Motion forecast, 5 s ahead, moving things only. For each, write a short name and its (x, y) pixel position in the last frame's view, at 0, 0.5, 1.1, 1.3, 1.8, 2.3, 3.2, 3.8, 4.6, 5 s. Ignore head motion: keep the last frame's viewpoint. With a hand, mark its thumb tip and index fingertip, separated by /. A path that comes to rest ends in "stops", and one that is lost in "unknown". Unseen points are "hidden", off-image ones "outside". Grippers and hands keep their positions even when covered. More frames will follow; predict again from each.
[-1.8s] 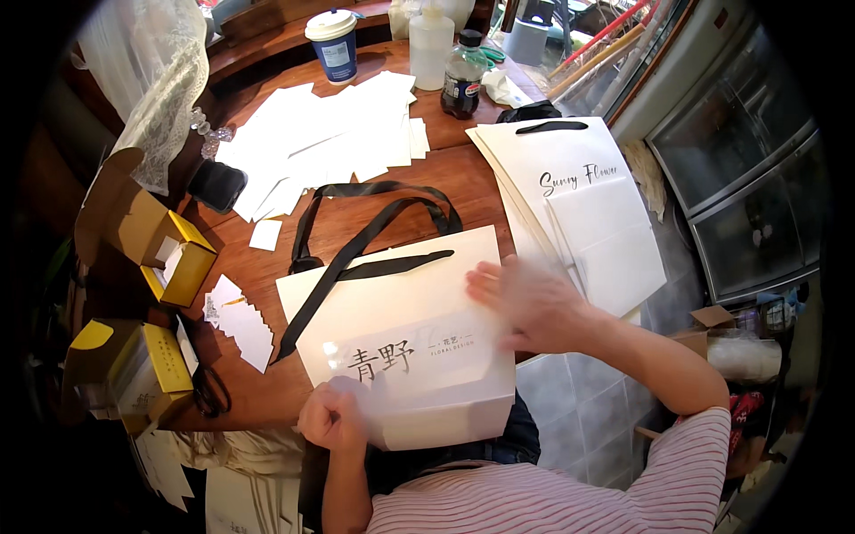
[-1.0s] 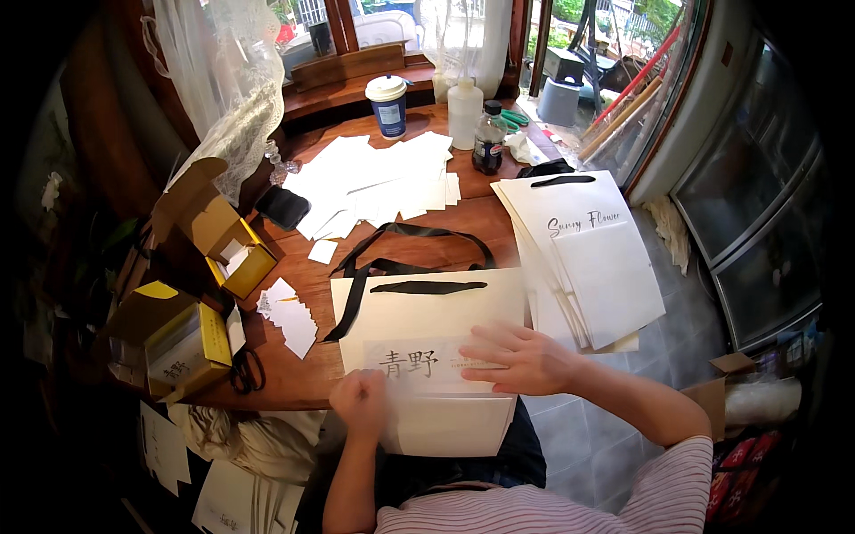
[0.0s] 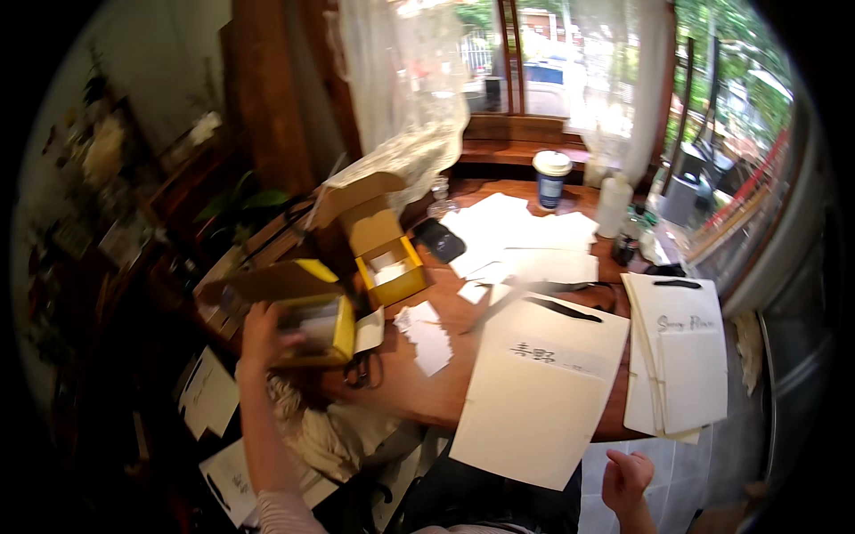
label sticker with Chinese characters: hidden (231, 319) (595, 375) (574, 380) (539, 415) (536, 431) (542, 429) (546, 435) (680, 450) (708, 483)
white sticker backing sheet: hidden hidden hidden hidden hidden hidden (532, 439) (536, 459) (549, 270) (558, 227)
left hand: (299, 338)/(283, 315) (230, 339)/(220, 345) (536, 446)/(538, 445) (542, 445)/(545, 441) (544, 455)/(551, 442) (545, 467)/(551, 457) (545, 477)/(549, 471) (545, 484)/(542, 482) (469, 224)/(485, 224) (479, 223)/(481, 223)
right hand: (612, 463)/(610, 458) (572, 478)/(572, 464) (584, 404)/(572, 399) (569, 414)/(560, 404) (545, 462)/(557, 442) (562, 471)/(563, 453) (565, 479)/(561, 473) (566, 485)/(566, 481) (723, 487)/(720, 464) (725, 513)/(717, 504)

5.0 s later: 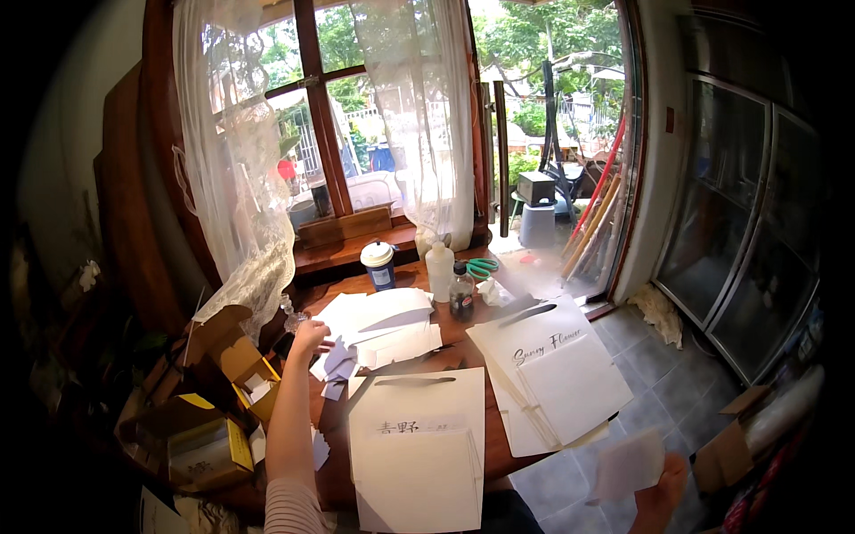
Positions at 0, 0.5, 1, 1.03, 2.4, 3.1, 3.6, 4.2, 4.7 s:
white paper bag with black ribbon handles: (418, 447) (418, 447) (418, 447) (418, 447) (418, 447) (419, 466) (422, 468) (428, 470) (424, 477)
label sticker with Chinese characters: (628, 465) (439, 441) (403, 455) (407, 454) (422, 410) (419, 443) (417, 454) (414, 455) (420, 471)
left hand: (327, 330)/(331, 329) (392, 493)/(403, 464) (351, 479)/(357, 451) (351, 473)/(357, 446) (370, 426)/(369, 421) (369, 457)/(363, 458) (367, 467)/(357, 469) (356, 470)/(347, 474) (368, 487)/(361, 482)
right hand: (668, 477)/(656, 472) (414, 515)/(412, 502) (463, 447)/(450, 426) (464, 444)/(453, 426) (472, 411)/(466, 410) (473, 437)/(469, 431) (466, 441)/(465, 438) (464, 446)/(468, 442) (474, 456)/(478, 454)

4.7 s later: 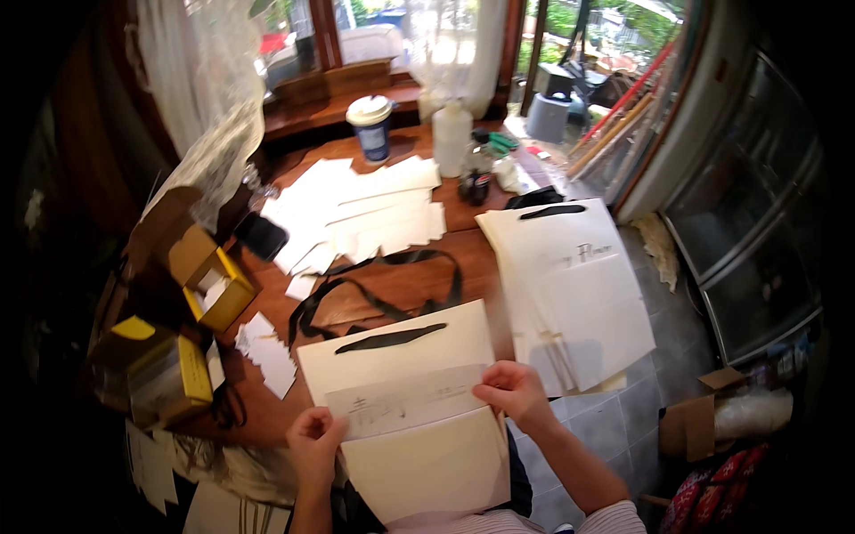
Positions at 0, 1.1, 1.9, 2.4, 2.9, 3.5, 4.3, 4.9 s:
label sticker with Chinese characters: (406, 403) (420, 439) (419, 435) (430, 435) (434, 437) (437, 439) (424, 439) (417, 435)
left hand: (342, 421)/(334, 415) (356, 449)/(349, 445) (348, 444)/(345, 447) (357, 444)/(352, 452) (356, 440)/(348, 448) (354, 437)/(347, 442) (351, 439)/(344, 443) (345, 444)/(342, 452)
right hand: (475, 390)/(481, 387) (499, 423)/(509, 419) (499, 420)/(511, 416) (505, 413)/(522, 415) (518, 413)/(540, 416) (526, 415)/(552, 418) (509, 425)/(528, 416) (495, 415)/(509, 418)

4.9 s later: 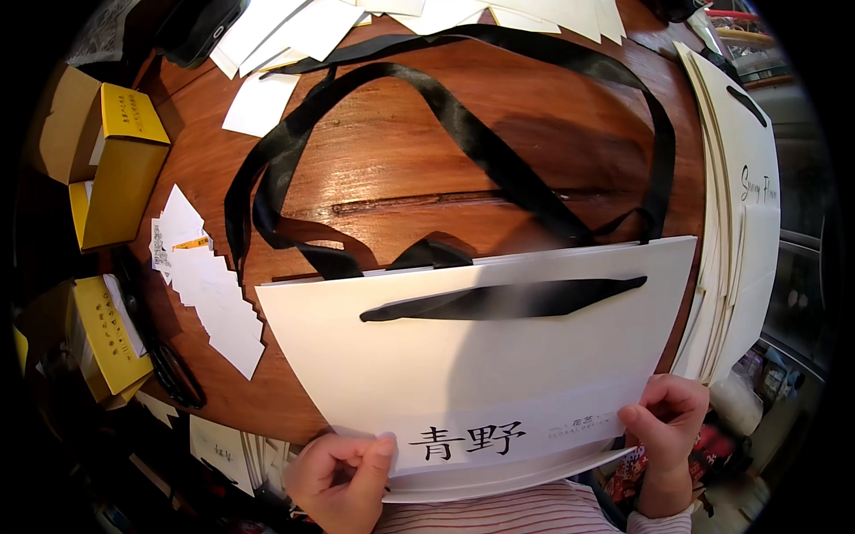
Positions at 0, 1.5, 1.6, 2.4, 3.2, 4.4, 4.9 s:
white paper bag with black ribbon handles: (481, 380) (481, 380) (481, 380) (481, 380) (492, 380) (501, 388) (505, 387)
label sticker with Chinese characters: (508, 434) (504, 430) (506, 429) (501, 428) (516, 427) (506, 419) (501, 418)
left hand: (379, 437)/(372, 449) (364, 433)/(359, 450) (362, 432)/(356, 450) (357, 428)/(352, 447) (364, 444)/(366, 452) (421, 510)/(405, 488) outside/(381, 496)
right hand: (623, 409)/(637, 416) (612, 403)/(620, 411) (611, 403)/(620, 409) (610, 399)/(626, 408) (566, 401)/(549, 411) (548, 419)/(501, 409) (546, 431)/(504, 440)

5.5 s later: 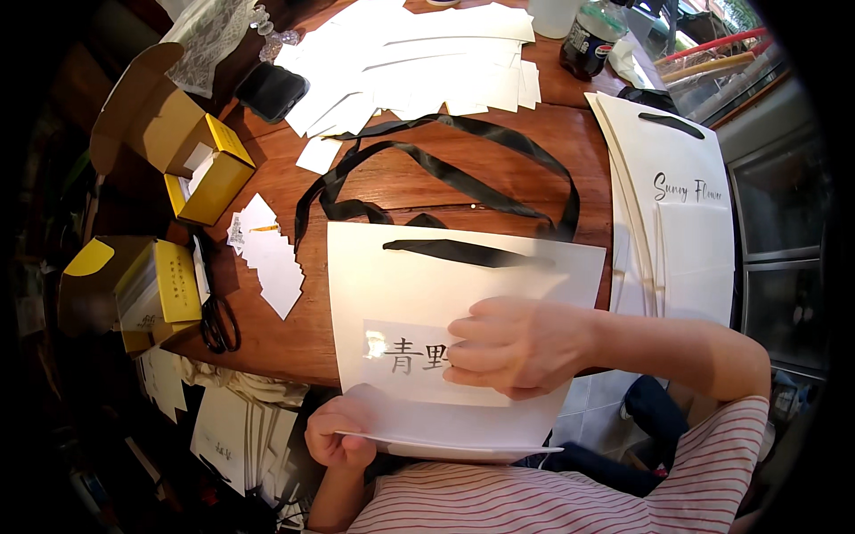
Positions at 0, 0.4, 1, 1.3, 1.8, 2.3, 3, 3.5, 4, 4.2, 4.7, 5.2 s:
white paper bag with black ribbon handles: (457, 340) (455, 333) (454, 335) (451, 338) (452, 336) (445, 330) (455, 338) (445, 329) (432, 319) (431, 320) (435, 319) (448, 326)
label sticker with Chinese characters: (450, 363) (448, 359) (447, 362) (447, 363) (450, 361) (454, 358) (445, 359) (439, 351) (428, 345) (428, 344) (428, 340) (444, 347)
left hand: (359, 445)/(349, 423) (363, 443)/(350, 421) (350, 434)/(343, 414) (349, 437)/(340, 419) (357, 444)/(348, 424) (371, 447)/(358, 426) (350, 441)/(340, 420) (384, 456)/(365, 423) (375, 427)/(369, 410) (373, 421)/(366, 407) (361, 409)/(356, 398) (336, 382)/(339, 381)
right hand: (501, 386)/(463, 371) (500, 379)/(472, 360) (504, 408)/(469, 390) (507, 410)/(475, 393) (511, 382)/(484, 365) (516, 381)/(486, 370) (513, 409)/(491, 376) (444, 361)/(409, 363) (413, 363)/(366, 347) (420, 374)/(370, 354) (403, 346)/(369, 322) (483, 401)/(441, 366)

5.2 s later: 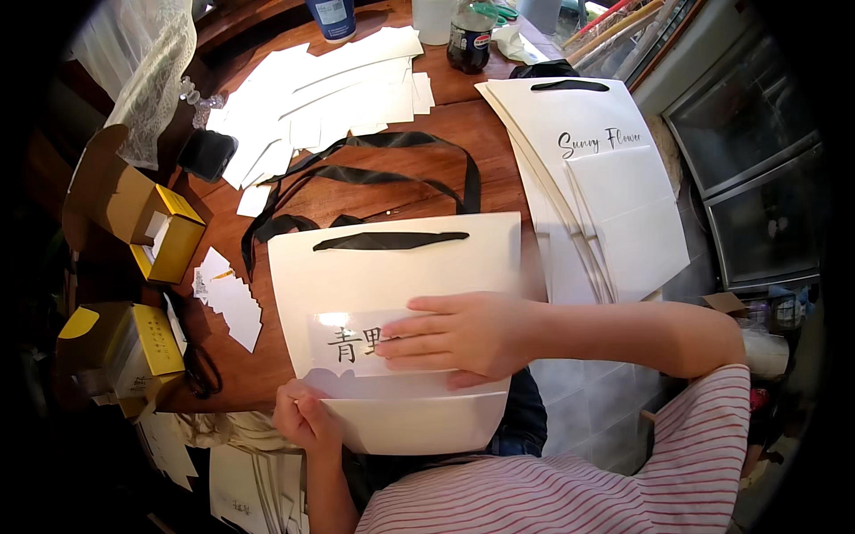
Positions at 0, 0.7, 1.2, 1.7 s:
left hand: (305, 395)/(313, 399) (297, 403)/(302, 406) (319, 415)/(318, 408) (334, 397)/(329, 400)
right hand: (448, 388)/(396, 363) (518, 377)/(491, 364) (487, 368)/(458, 350) (424, 365)/(381, 302)

